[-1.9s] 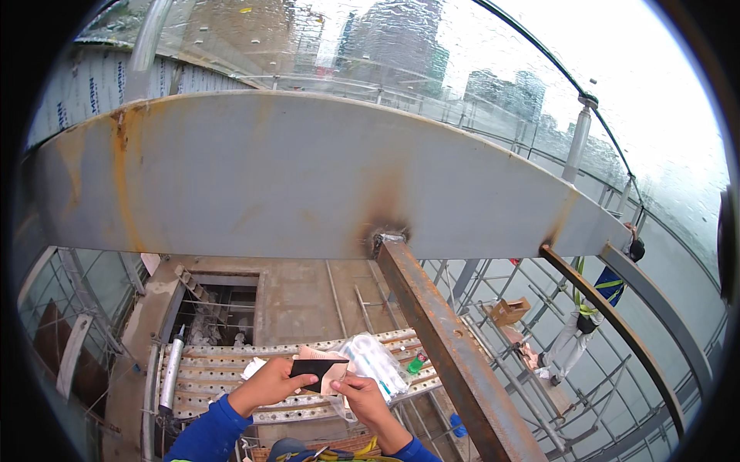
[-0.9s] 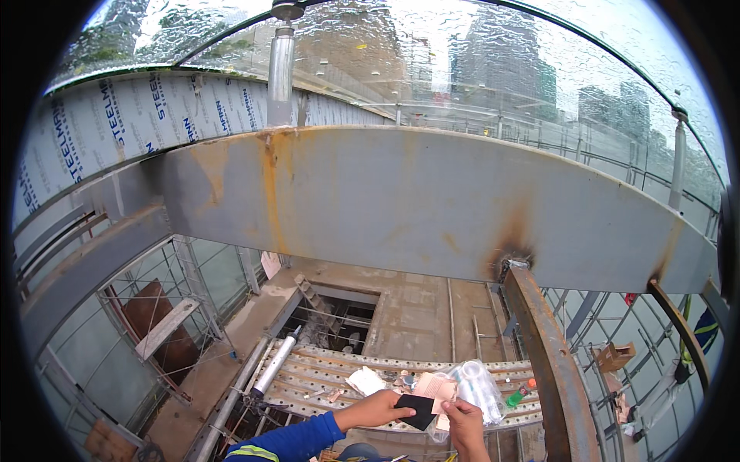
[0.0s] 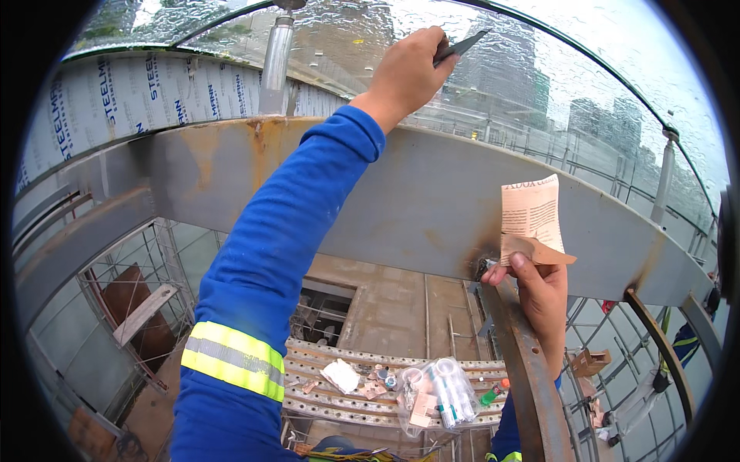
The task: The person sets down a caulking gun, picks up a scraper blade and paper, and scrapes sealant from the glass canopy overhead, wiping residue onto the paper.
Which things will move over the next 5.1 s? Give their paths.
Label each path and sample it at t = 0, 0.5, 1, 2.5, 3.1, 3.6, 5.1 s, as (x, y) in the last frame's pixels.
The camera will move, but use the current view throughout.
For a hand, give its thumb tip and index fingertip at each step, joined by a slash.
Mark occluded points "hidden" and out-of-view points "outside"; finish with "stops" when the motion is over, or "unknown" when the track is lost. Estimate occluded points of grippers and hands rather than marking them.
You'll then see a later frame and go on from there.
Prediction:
dark flat scraper blade: (460, 46) (501, 35) (486, 27) (476, 21) (472, 21) (462, 20) (404, 9)
sealant-smeared printed paper: (533, 222) (485, 268) (476, 271) (473, 275) (471, 276) (471, 277) (476, 279)
left hand: (458, 57)/(443, 53) (499, 50)/(489, 49) (479, 39)/(472, 35) (476, 27)/(466, 28) (474, 25)/(466, 30) (466, 22)/(453, 27) (407, 15)/(397, 22)
right hand: (521, 260)/(511, 248) (482, 303)/(473, 290) (478, 303)/(471, 297) (479, 306)/(472, 303) (479, 310)/(472, 302) (478, 306)/(471, 301) (487, 307)/(473, 299)

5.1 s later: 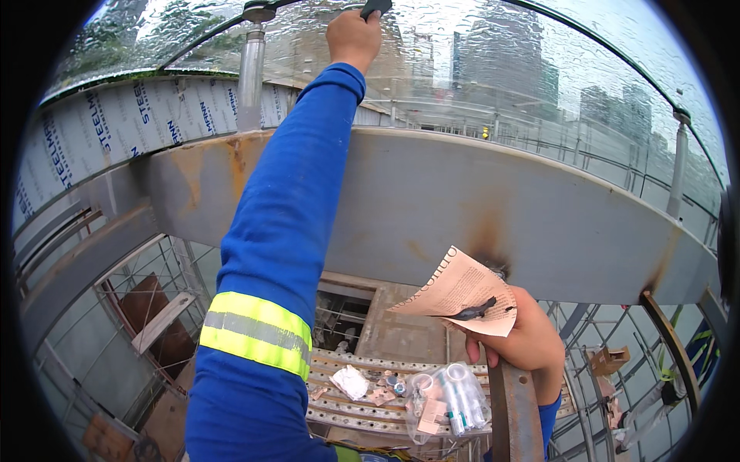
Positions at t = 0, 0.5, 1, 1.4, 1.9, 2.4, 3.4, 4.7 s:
dark flat scraper blade: (376, 7) (354, 9) (328, 12) (313, 14) (293, 18) (282, 18) (224, 111) (309, 391)
sealant-smeared printed paper: (460, 295) (465, 296) (465, 295) (464, 295) (461, 294) (460, 293) (536, 262) (378, 413)
left hand: (379, 12)/(372, 21) (360, 12)/(349, 23) (329, 14)/(316, 26) (315, 17)/(307, 27) (300, 25)/(291, 36) (292, 24)/(284, 35) (221, 133)/(215, 132) (300, 390)/(307, 389)
right hand: (471, 326)/(457, 316) (470, 323)/(460, 316) (466, 322)/(461, 315) (466, 321)/(459, 315) (466, 320)/(457, 313) (465, 322)/(456, 311) (519, 299)/(518, 280) (394, 413)/(394, 410)

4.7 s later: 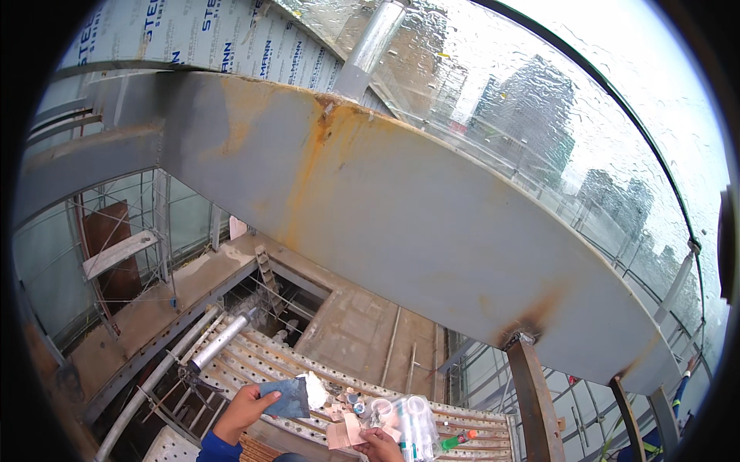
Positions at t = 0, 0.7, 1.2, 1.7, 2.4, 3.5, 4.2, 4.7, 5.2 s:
dark flat scraper blade: (286, 398) (306, 397) (318, 423) (317, 436) (305, 437) (237, 438) (308, 427) (349, 424) (353, 439)
sealant-smeared printed paper: (346, 432) (330, 419) (334, 442) (332, 454) (329, 454) (374, 432) (367, 432) (361, 439) (366, 428)
left hand: (277, 396)/(282, 396) (297, 393)/(307, 391) (315, 417)/(321, 416) (314, 430)/(312, 431) (303, 433)/(300, 433) (233, 441)/(230, 446) (297, 427)/(302, 411) (326, 432)/(334, 423) (329, 453)/(350, 444)
right hand: (363, 436)/(362, 432) (351, 420)/(348, 417) (351, 433)/(344, 429) (352, 445)/(341, 442) (347, 445)/(335, 442) (390, 437)/(390, 431) (387, 432)/(382, 427) (383, 438)/(376, 432) (381, 436)/(369, 427)

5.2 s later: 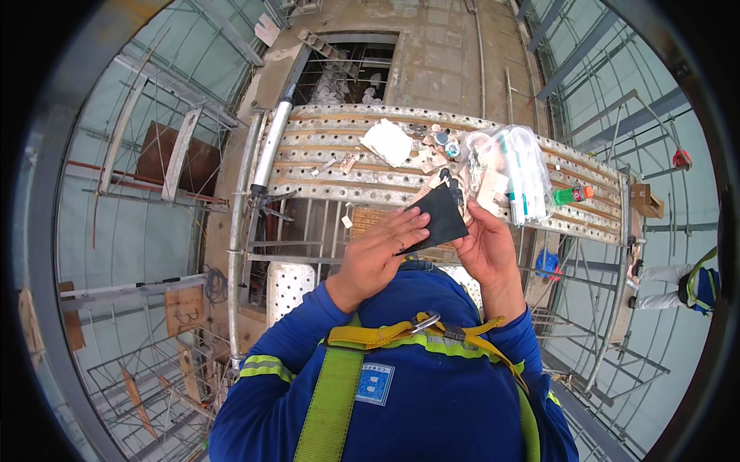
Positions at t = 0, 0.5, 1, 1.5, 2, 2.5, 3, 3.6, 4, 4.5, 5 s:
dark flat scraper blade: (431, 219) (363, 224) (421, 206) (417, 215) (417, 198) (392, 186) (421, 195) (326, 247) (309, 252) (326, 227) (354, 227)
sealant-smeared printed paper: (452, 192) (477, 209) (449, 217) (431, 222) (431, 220) (412, 206) (427, 211) (437, 169) stops
left hand: (401, 248)/(426, 231) (354, 228)/(364, 207) (422, 209)/(426, 210) (410, 207)/(415, 210) (413, 211)/(411, 206) (384, 194)/(388, 191) (413, 208)/(412, 203) (317, 255)/(323, 249) (299, 264)/(297, 258) (314, 235)/(313, 230) (338, 238)/(338, 237)
right hand: (475, 205)/(456, 190) (506, 205)/(497, 194) (476, 207)/(469, 199) (457, 234)/(446, 214) (449, 230)/(465, 203) (455, 224)/(455, 221) (433, 224)/(437, 211) (435, 175)/(437, 177) (436, 220)/(440, 216) (491, 218)/(490, 208) (486, 218)/(488, 205)

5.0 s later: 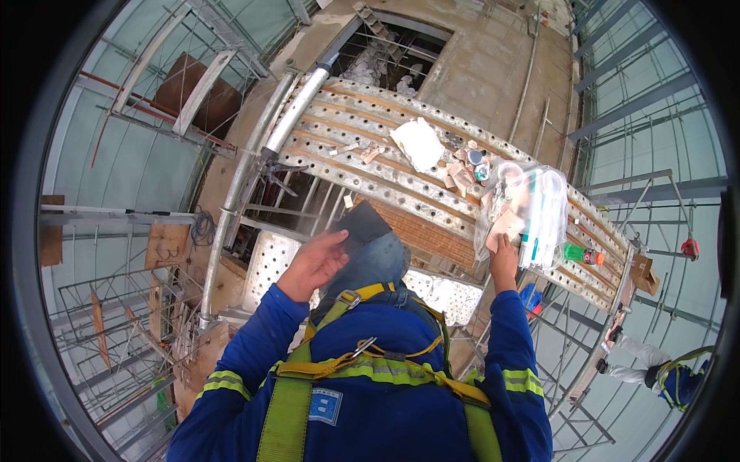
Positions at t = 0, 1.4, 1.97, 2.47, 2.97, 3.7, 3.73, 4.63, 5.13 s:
dark flat scraper blade: (362, 226) (362, 221) (404, 208) (451, 203) (456, 206) (424, 227) (425, 226) (430, 229) (429, 244)
small tan paper piece: (505, 229) (498, 225) (506, 231) (487, 222) (486, 214) (497, 230) (484, 235) (444, 266) (442, 266)
left hand: (342, 233)/(342, 232) (345, 223)/(347, 217) (396, 223)/(397, 221) (442, 219)/(442, 208) (457, 229)/(459, 223) (419, 250)/(416, 245) (418, 248)/(415, 242) (424, 224)/(432, 223) (426, 252)/(430, 244)
right hand: (494, 249)/(501, 236) (489, 233)/(493, 239) (515, 238)/(517, 238) (506, 226)/(481, 203) (477, 223)/(473, 224) (512, 236)/(506, 236) (505, 237)/(498, 237) (454, 259)/(449, 248) (441, 263)/(441, 261)

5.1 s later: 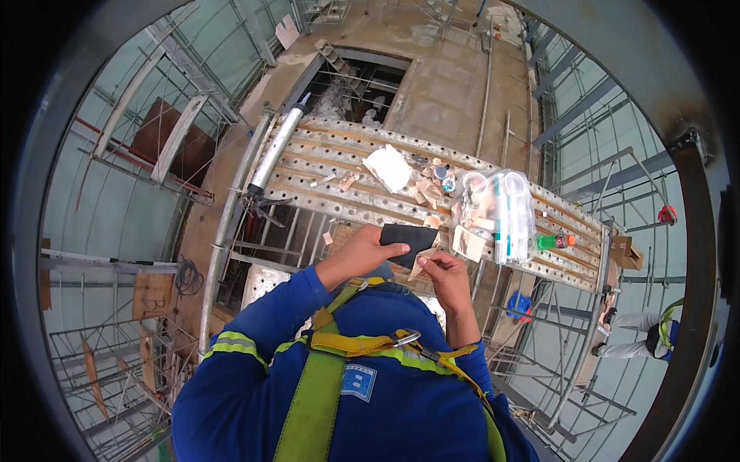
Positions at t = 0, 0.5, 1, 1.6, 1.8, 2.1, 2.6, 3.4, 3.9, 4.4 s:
dark flat scraper blade: (408, 244) (421, 250) (428, 241) (434, 249) (431, 249) (437, 250) (450, 249) (358, 212) (373, 199) (373, 199)
small tan paper piece: (422, 261) (437, 268) (454, 248) (460, 250) (453, 246) (457, 247) (470, 248) (472, 278) (468, 289) (454, 252)
small slim utility knife: (324, 179) (324, 179) (324, 179) (324, 179) (324, 179) (324, 179) (324, 179) (324, 179) (327, 178) (343, 205)
left hand: (406, 251)/(408, 245) (419, 256)/(424, 248) (423, 246)/(425, 239) (431, 248)/(437, 240) (430, 250)/(433, 242) (440, 252)/(437, 246) (449, 255)/(448, 250) (360, 212)/(357, 211) (325, 184)/(319, 180) (357, 204)/(356, 202)
right hand: (421, 261)/(421, 260) (436, 263)/(439, 266) (450, 252)/(448, 251) (460, 256)/(459, 256) (449, 248)/(449, 249) (455, 244)/(455, 250) (474, 241)/(475, 246) (476, 291)/(475, 294) (474, 303)/(472, 304) (459, 263)/(457, 262)

